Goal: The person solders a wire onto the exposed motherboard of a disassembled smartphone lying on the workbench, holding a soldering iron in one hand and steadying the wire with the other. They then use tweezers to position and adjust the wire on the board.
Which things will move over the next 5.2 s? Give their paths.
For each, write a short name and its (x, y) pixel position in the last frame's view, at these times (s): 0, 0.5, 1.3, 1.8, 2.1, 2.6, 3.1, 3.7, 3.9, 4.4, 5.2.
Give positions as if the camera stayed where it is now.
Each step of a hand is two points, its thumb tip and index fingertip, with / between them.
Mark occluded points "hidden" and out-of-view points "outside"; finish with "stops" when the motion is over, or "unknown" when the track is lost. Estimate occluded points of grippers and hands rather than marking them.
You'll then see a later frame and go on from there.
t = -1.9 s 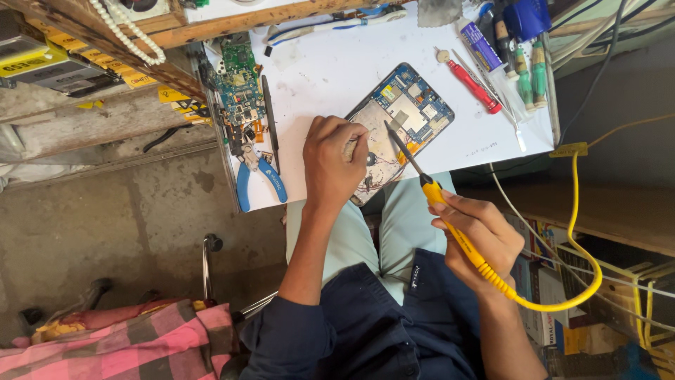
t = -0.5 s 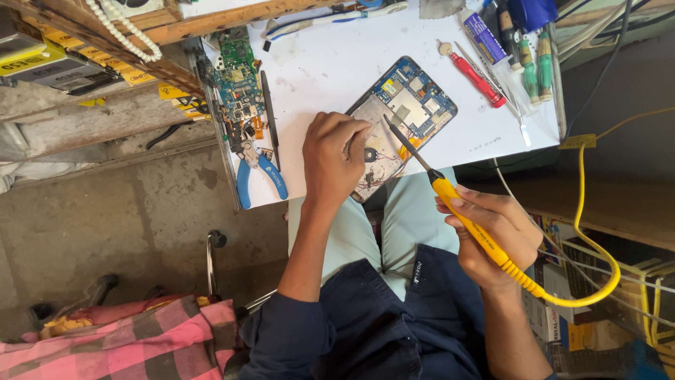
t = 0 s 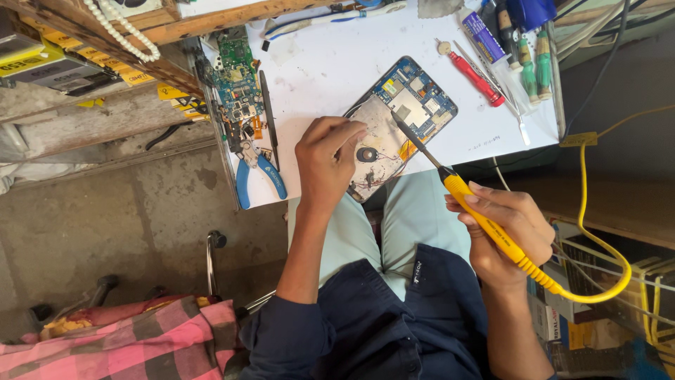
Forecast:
yellow soldering iron: (477, 211) (484, 210) (487, 210) (487, 211) (486, 212) (482, 206) (478, 200) (467, 199) (457, 201) stops
left hand: (358, 132)/(362, 123) (345, 136)/(360, 114) (347, 127)/(352, 115) (356, 128)/(355, 118) (356, 127)/(356, 121) (362, 128)/(358, 133) (368, 122)/(356, 129) (365, 125)/(354, 132) stops
right hand: (461, 203)/(471, 197) (468, 203)/(478, 197) (473, 203)/(484, 197) (474, 204)/(483, 198) (472, 207)/(482, 199) (469, 203)/(477, 194) (463, 195)/(471, 188) (450, 194)/(459, 190) (451, 195)/(458, 189) (444, 197)/(452, 188) (454, 197)/(450, 187)

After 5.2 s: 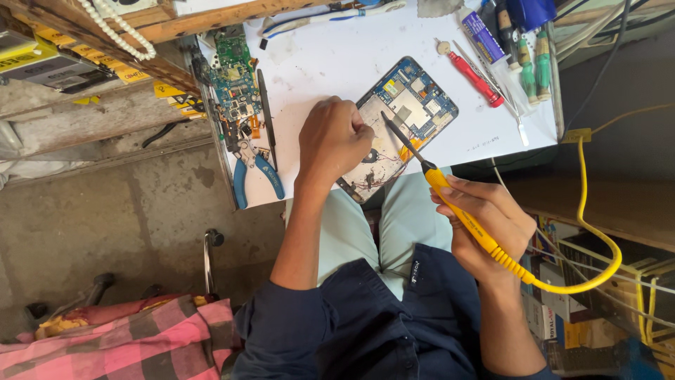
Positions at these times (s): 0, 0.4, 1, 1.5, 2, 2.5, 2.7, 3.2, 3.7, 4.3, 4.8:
yellow soldering iron: (456, 205) (458, 205) (455, 208) (455, 206) (499, 194) (503, 192) (503, 192) (504, 193) (517, 185) (528, 186) (543, 182)
left hand: (364, 128)/(353, 132) (364, 128)/(353, 132) (364, 127)/(353, 131) (363, 128)/(354, 132) (357, 118)/(355, 124) (351, 116)/(353, 121) (347, 116)/(352, 122) (344, 117)/(348, 123) (350, 118)/(352, 121) (351, 120)/(353, 119) (348, 111)/(350, 115)
right hand: (452, 198)/(448, 187) (452, 198)/(451, 188) (448, 201)/(446, 192) (453, 200)/(449, 190) (485, 190)/(495, 187) (491, 189)/(498, 183) (493, 190)/(498, 184) (496, 193)/(501, 184) (515, 186)/(518, 180) (532, 187)/(532, 180) (560, 185)/(551, 183)

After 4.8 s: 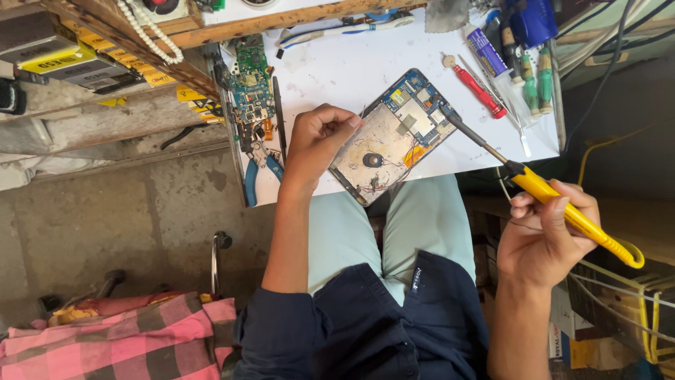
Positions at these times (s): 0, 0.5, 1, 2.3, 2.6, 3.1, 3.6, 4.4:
small black component with thin wires: (374, 184) (374, 184) (353, 191) (353, 191) (353, 190) (357, 191) (355, 189) (357, 197)
left hand: (357, 119)/(359, 124) (308, 115)/(314, 114) (352, 196)/(352, 179) (346, 189)/(348, 183) (348, 190)/(349, 184) (355, 197)/(351, 184) (352, 195)/(349, 184) (348, 202)/(347, 190)
right hand: (563, 198)/(554, 196) (581, 201)/(567, 200) (583, 200)/(568, 196) (571, 200)/(558, 199) (567, 200)/(557, 198) stops

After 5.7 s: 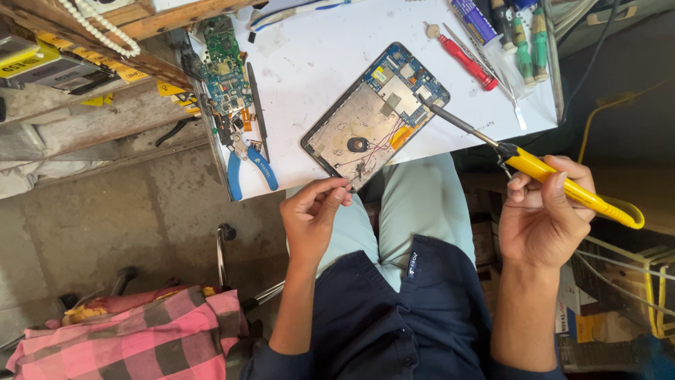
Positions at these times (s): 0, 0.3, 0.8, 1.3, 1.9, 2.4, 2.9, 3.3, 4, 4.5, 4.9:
yellow soldering iron: (542, 173) (542, 173) (541, 173) (540, 172) (544, 174) (538, 173) (532, 175) (533, 176) (514, 198) (510, 203) (529, 206)
thin silver solder wire: hidden hidden hidden hidden hidden hidden hidden hidden (336, 139) (341, 140) (330, 120)
small black component with thin wires: (351, 189) (350, 188) (350, 189) (351, 187) (341, 104) (325, 103) stops
left hand: (343, 188)/(344, 179) (342, 189)/(343, 179) (344, 190)/(345, 181) (345, 190)/(346, 183) (344, 138)/(344, 133) (348, 171)/(343, 164) (329, 152)/(329, 141) (340, 154)/(340, 146) (339, 153)/(339, 151) (347, 156)/(346, 150) (366, 151)/(357, 125)
right hand: (563, 174)/(552, 173) (563, 174)/(551, 174) (561, 174)/(549, 175) (561, 174)/(549, 175) (564, 176)/(552, 176) (557, 175)/(547, 174) (551, 176)/(540, 175) (551, 177)/(541, 174) (523, 200)/(514, 192) (510, 207)/(510, 199) (535, 212)/(533, 205)

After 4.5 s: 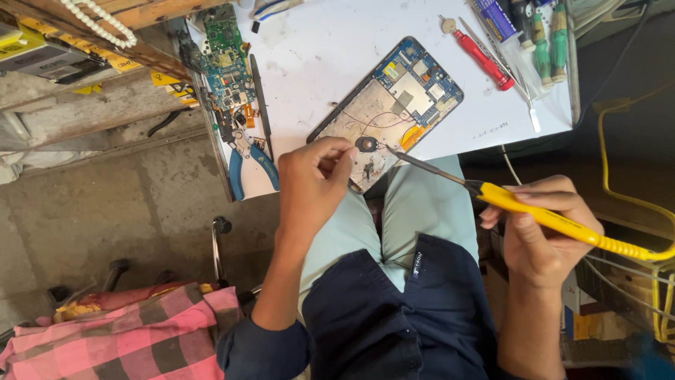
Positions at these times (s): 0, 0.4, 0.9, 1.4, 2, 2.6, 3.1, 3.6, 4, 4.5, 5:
yellow soldering iron: (520, 207) (538, 209) (539, 213) (517, 229) (499, 230) (494, 230) (491, 231) (486, 234) (480, 239) (481, 237) (492, 240)
thin silver solder wire: (346, 137) (335, 116) (330, 111) (327, 108) (324, 108) (326, 108) (325, 108) (325, 108) (325, 108) (323, 110) (332, 115)
left hand: (352, 153)/(351, 148) (372, 149)/(363, 122) (361, 150)/(366, 141) (374, 152)/(374, 143) (373, 150)/(372, 146) (374, 151)/(375, 146) (374, 152)/(374, 147) (374, 151)/(373, 148) (371, 152)/(371, 148) (360, 153)/(360, 146) (371, 154)/(371, 145)
right hand: (521, 211)/(520, 202) (545, 216)/(543, 208) (546, 219)/(543, 210) (506, 232)/(511, 218) (484, 234)/(491, 221) (478, 233)/(486, 220) (476, 234)/(483, 221) (469, 236)/(482, 226) (466, 234)/(473, 227) (467, 232)/(474, 226) (475, 238)/(485, 229)

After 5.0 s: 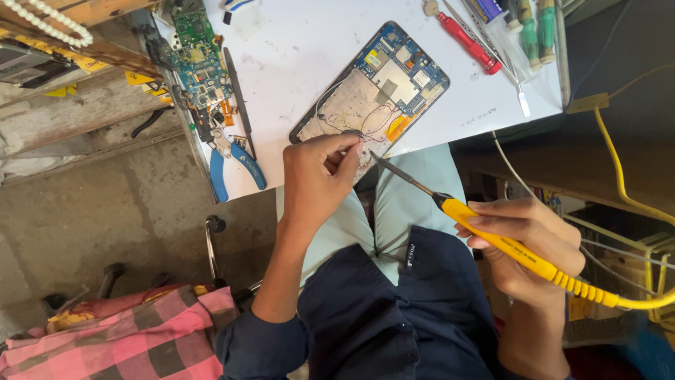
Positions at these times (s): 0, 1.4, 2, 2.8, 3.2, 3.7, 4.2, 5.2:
yellow soldering iron: (484, 229) (476, 233) stops
thin silver solder wire: (316, 108) (312, 104) (309, 98) stops
right hand: (468, 228)/(477, 219) (458, 231)/(468, 221) (460, 234)/(466, 225) (467, 239)/(466, 228) (471, 244)/(464, 229) (455, 237)/(462, 230) (459, 239)/(464, 231) (457, 234)/(466, 224)

